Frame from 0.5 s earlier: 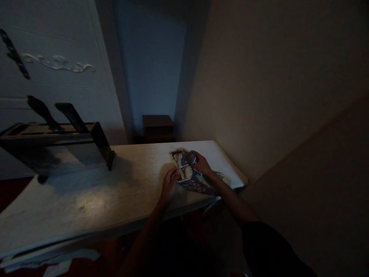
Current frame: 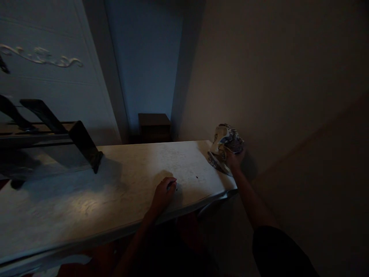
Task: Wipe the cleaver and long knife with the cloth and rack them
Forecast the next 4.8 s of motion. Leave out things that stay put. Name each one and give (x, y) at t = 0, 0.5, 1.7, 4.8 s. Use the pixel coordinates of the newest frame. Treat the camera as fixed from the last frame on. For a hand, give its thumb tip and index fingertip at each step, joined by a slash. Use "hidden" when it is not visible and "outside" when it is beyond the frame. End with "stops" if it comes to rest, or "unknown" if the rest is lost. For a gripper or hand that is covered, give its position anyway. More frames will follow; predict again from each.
patterned cloth: (224, 146) (218, 158) (224, 162) (224, 162)
metal knife rack with knives: (46, 150) (46, 150) (46, 150) (196, 136)
left hand: (175, 182)/(177, 181) (175, 183)/(177, 181) (150, 189)/(154, 189) (184, 137)/(180, 133)
right hand: (225, 146)/(239, 139) (221, 167)/(221, 158) (199, 160)/(199, 153) (207, 138)/(208, 129)

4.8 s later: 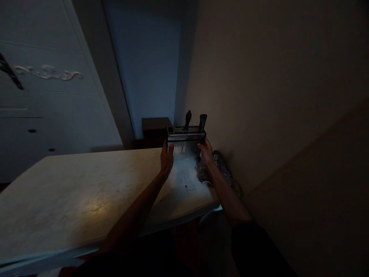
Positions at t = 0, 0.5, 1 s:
metal knife rack with knives: (186, 142) (196, 140) (195, 142)
left hand: (171, 143)/(169, 139) (183, 144)/(179, 139) unknown
right hand: (198, 144)/(200, 134) (207, 144)/(210, 135) (208, 144)/(213, 137)

